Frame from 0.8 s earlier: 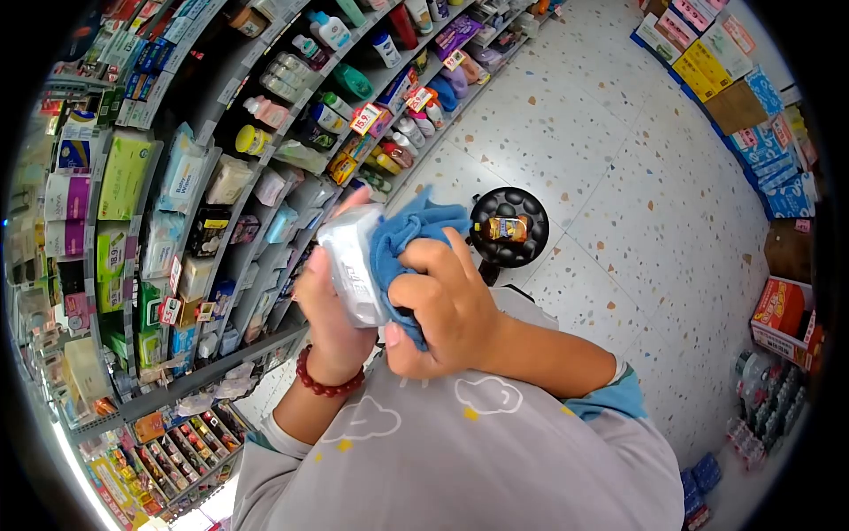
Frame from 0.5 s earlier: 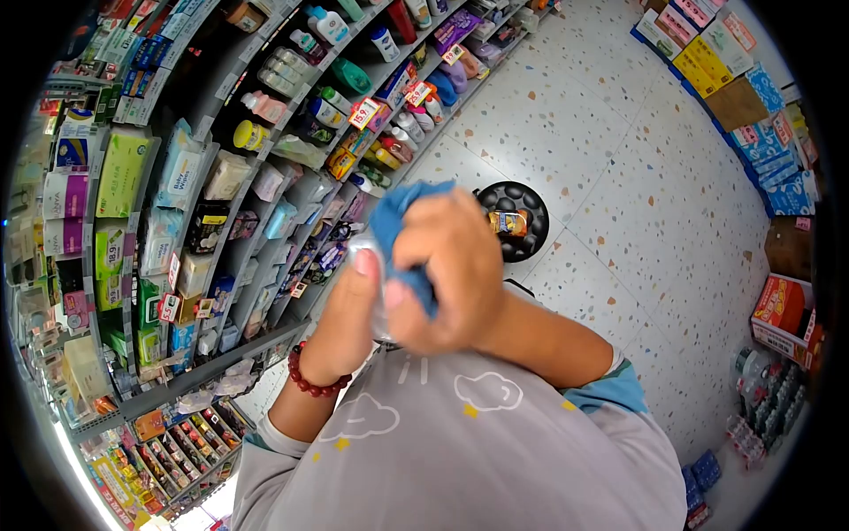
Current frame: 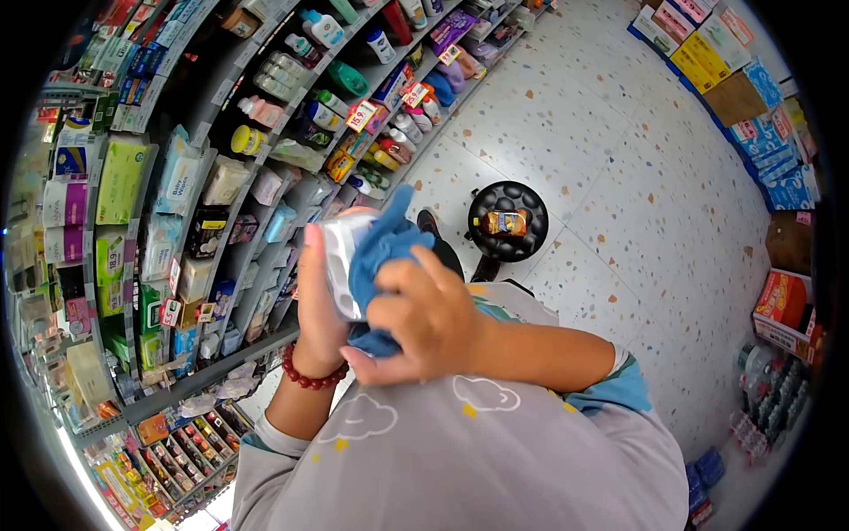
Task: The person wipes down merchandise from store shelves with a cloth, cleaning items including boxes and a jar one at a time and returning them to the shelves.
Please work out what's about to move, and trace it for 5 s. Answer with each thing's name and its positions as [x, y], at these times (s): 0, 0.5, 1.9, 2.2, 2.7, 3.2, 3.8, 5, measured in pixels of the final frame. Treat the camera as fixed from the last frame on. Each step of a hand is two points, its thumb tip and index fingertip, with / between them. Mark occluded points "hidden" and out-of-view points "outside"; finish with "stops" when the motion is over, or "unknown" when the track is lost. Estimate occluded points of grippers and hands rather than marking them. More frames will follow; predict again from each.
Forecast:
clear plastic box with blue label: [349, 263] [354, 243] hidden [374, 246] [321, 191] [293, 195] [168, 2] [154, 23]
blue cleaning cloth: [385, 259] [424, 248] [401, 204] [360, 166] [383, 207] [343, 160] outside [196, 5]
left hand: [302, 225]/[381, 211] [361, 231]/[371, 208] [360, 203]/[388, 184] [381, 237]/[368, 194] [305, 169]/[336, 159] [276, 193]/[281, 158] [229, 158]/[246, 143] [255, 136]/[270, 126]
right hand: [355, 336]/[382, 306] [392, 268]/[431, 241] [356, 274]/[366, 267] [358, 211]/[372, 206] [345, 223]/[348, 203] [311, 186]/[325, 174] outside [160, 27]/outside

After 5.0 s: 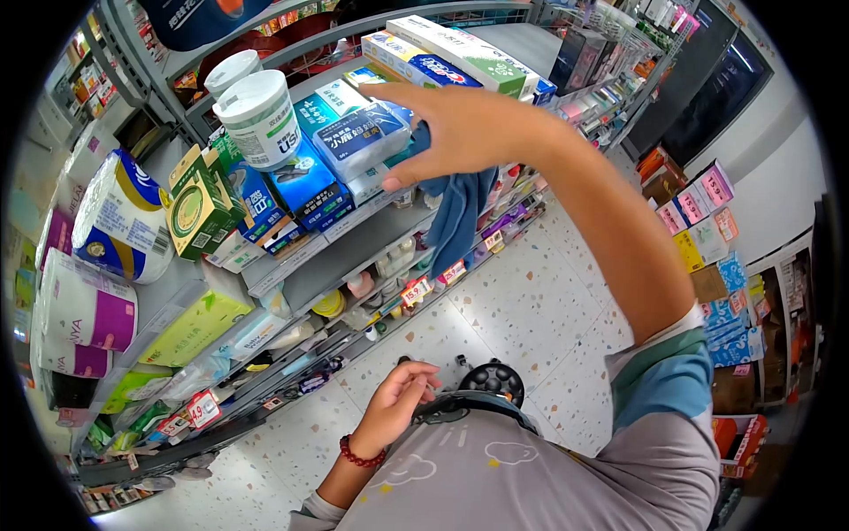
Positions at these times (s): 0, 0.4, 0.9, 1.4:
blue cleaning cloth: [455, 206] [454, 179] [461, 193] [486, 394]
left hand: [423, 380]/[436, 372] [417, 381]/[428, 374] [416, 382]/[429, 376] [462, 383]/[476, 374]
right hand: [386, 181]/[376, 79] [388, 167]/[377, 107] [408, 169]/[411, 96] [494, 382]/[501, 364]

